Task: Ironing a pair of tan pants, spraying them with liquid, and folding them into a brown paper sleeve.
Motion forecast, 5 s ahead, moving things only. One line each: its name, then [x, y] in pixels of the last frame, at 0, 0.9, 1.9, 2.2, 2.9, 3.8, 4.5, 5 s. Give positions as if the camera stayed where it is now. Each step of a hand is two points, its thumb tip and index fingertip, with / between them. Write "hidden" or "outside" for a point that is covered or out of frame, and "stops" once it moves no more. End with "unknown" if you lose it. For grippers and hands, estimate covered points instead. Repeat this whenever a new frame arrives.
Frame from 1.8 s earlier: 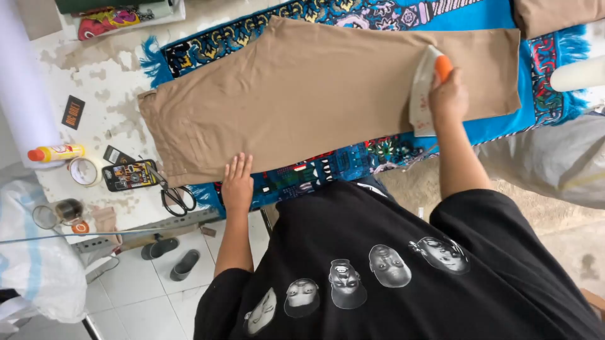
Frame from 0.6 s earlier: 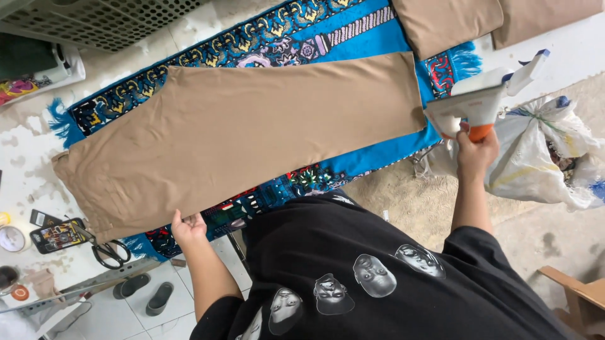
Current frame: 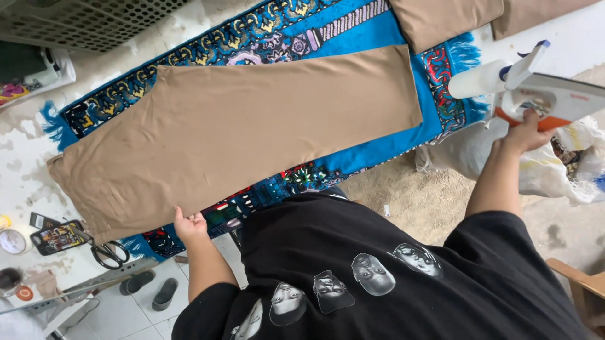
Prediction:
tan pants: [232, 130] [231, 126] [254, 130] [252, 139] [257, 148] stops
white iron with orange handle: [548, 102] [515, 95] stops
left hand: [175, 205]/[178, 201] [160, 200]/[133, 213] [120, 144]/[120, 128] [109, 155]/[113, 156] [79, 200]/[60, 181] [227, 155]/[218, 135] [228, 157]/[221, 136] [228, 157]/[195, 131]
right hand: [532, 111]/[558, 109] [486, 135]/[502, 142] [250, 71]/[244, 66] [258, 85]/[254, 82] [266, 134]/[250, 131] [254, 146]/[247, 124] [373, 58]/[390, 38] [240, 131]/[231, 109]

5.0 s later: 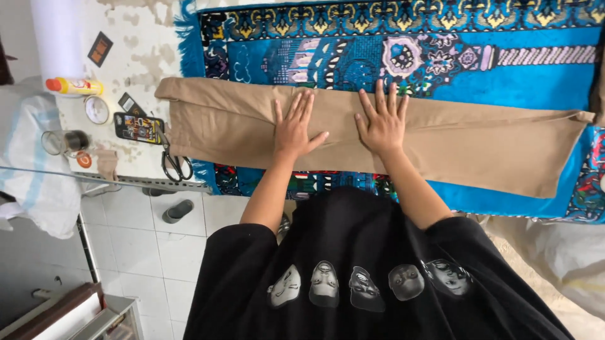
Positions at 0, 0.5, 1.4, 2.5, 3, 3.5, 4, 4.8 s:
left hand: [328, 133]/[312, 93] [251, 103]/[229, 83] [180, 89]/[144, 102] [336, 113]/[332, 88] [249, 82]/[236, 69] [196, 76]/[196, 82] [190, 77]/[184, 78] [328, 145]/[321, 120]
right hand: [356, 115]/[360, 88] [364, 121]/[378, 92] [318, 120]/[313, 94] [474, 80]/[505, 61] [507, 87]/[550, 72] [510, 88]/[553, 74] unknown

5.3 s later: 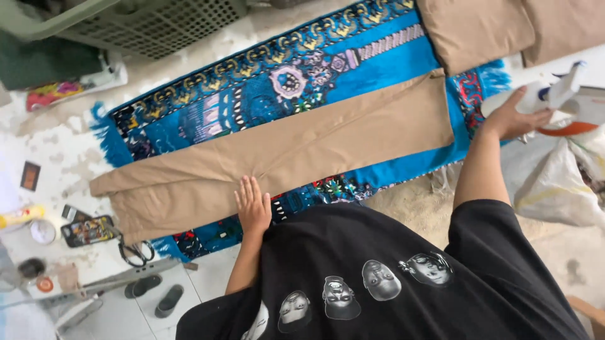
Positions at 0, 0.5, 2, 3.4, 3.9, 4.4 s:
white spray bottle: [525, 101] [483, 138] [209, 229] [342, 213] [343, 210] [481, 125]
left hand: [267, 194]/[251, 177] [269, 195]/[252, 179] [193, 238]/[171, 224] [192, 237]/[169, 223] [212, 230]/[186, 216] [269, 182]/[253, 163]
right hand: [528, 84]/[561, 109] [504, 125]/[512, 128] [201, 224]/[195, 221] [348, 195]/[350, 192] [331, 202]/[334, 188] [484, 114]/[517, 103]

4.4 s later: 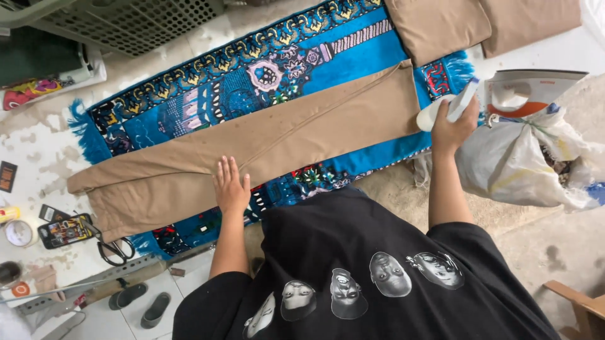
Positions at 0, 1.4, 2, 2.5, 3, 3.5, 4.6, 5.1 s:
tan pants: [255, 146] [245, 150] [241, 151] [236, 152] [223, 153] [226, 154] stops
white iron with orange handle: [529, 93] [530, 105] [356, 164] [242, 141] [229, 142] [237, 145] [240, 154] [225, 139]
white spray bottle: [442, 111] [462, 81] stops
left hand: [247, 176]/[231, 158] [220, 168]/[215, 170] [210, 168]/[214, 170] [210, 171]/[215, 171] [207, 171]/[213, 172] [210, 172]/[216, 172] [208, 173]/[214, 172] [206, 174]/[211, 173]
right hand: [444, 100]/[471, 88] [542, 95]/[561, 109] [341, 172]/[349, 157] [203, 141]/[204, 127] [181, 147]/[184, 130] [195, 148]/[196, 131] [197, 161]/[198, 143] [187, 143]/[187, 128]

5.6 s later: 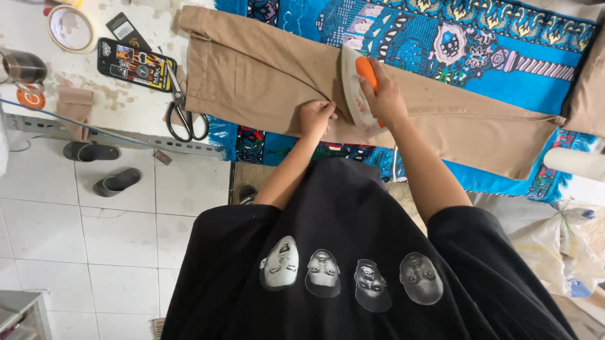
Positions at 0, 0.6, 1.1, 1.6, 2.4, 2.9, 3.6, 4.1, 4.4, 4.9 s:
tan pants: [350, 94] [355, 100] [353, 99] [356, 108] stops
white iron with orange handle: [360, 87] [367, 117] [363, 88] [363, 75] [435, 100] [465, 107] [465, 98] [525, 117] [452, 109] [440, 102]
left hand: [334, 102]/[333, 106] [332, 104]/[335, 107] [332, 104]/[333, 105] [335, 105]/[335, 110] [345, 126]/[345, 101] stops
right hand: [361, 77]/[368, 59] [369, 109]/[375, 89] [365, 80]/[372, 60] [363, 61]/[372, 43] [442, 88]/[457, 74] [477, 92]/[485, 82] [481, 83]/[491, 79] [557, 101]/[557, 99] [462, 98]/[474, 88] [445, 95]/[461, 84]

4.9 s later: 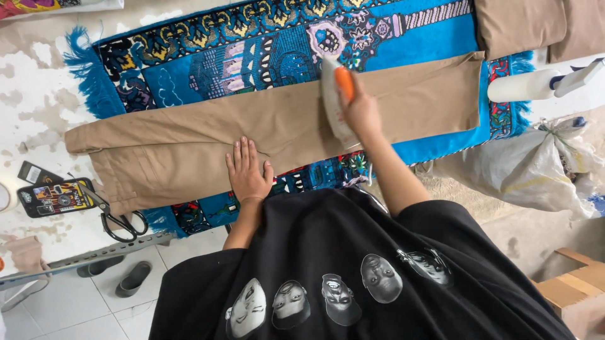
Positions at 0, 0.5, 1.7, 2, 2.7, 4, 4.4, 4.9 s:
white iron with orange handle: [339, 99] [391, 76] [265, 99] [286, 122] [279, 122] [374, 83] [285, 127] [374, 80]
right hand: [339, 92]/[350, 73] [399, 57]/[409, 44] [251, 92]/[257, 73] [283, 117]/[291, 98] [276, 122]/[295, 121] [376, 58]/[382, 71] [282, 126]/[295, 121] [372, 59]/[382, 68]

